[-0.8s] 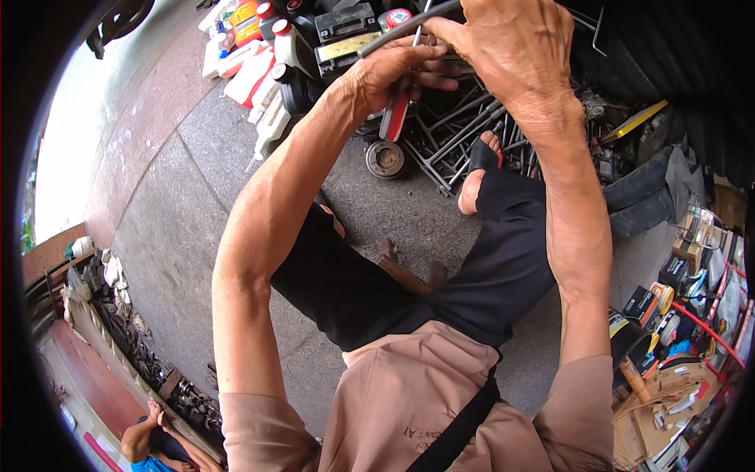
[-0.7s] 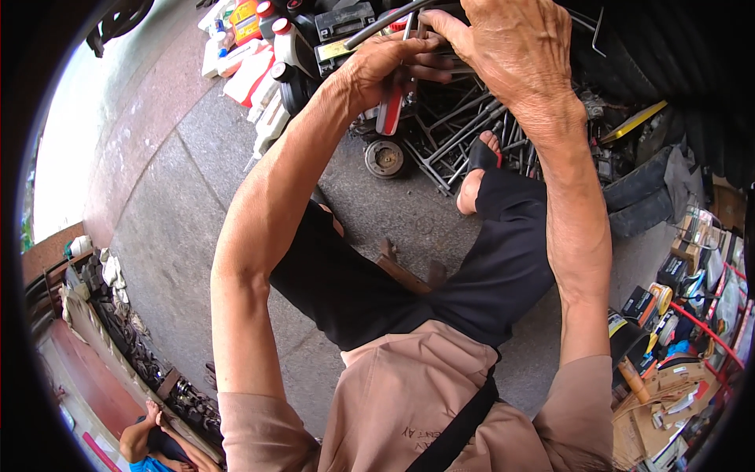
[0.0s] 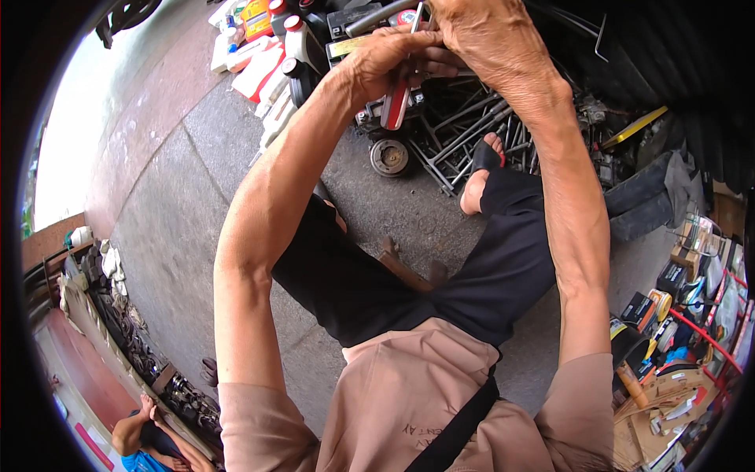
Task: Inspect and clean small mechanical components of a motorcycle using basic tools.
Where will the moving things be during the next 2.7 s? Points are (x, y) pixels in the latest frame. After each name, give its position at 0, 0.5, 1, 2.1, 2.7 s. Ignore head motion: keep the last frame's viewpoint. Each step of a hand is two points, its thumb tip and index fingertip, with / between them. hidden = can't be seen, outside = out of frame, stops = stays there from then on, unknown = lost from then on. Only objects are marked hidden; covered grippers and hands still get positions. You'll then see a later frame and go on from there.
red and white handled screwdriver: (401, 85) (333, 121) stops
carburetor part with grey rubber hose: (392, 9) (313, 60) (306, 67) (295, 65) (294, 70)
left hand: (438, 38)/(449, 46) (367, 67)/(386, 72) (361, 67)/(380, 76) (356, 63)/(371, 71) (361, 67)/(376, 76)
right hand: (419, 15)/(436, 1) (336, 61)/(351, 34) (329, 61)/(338, 40) (328, 50)/(313, 35) (323, 53)/(327, 34)

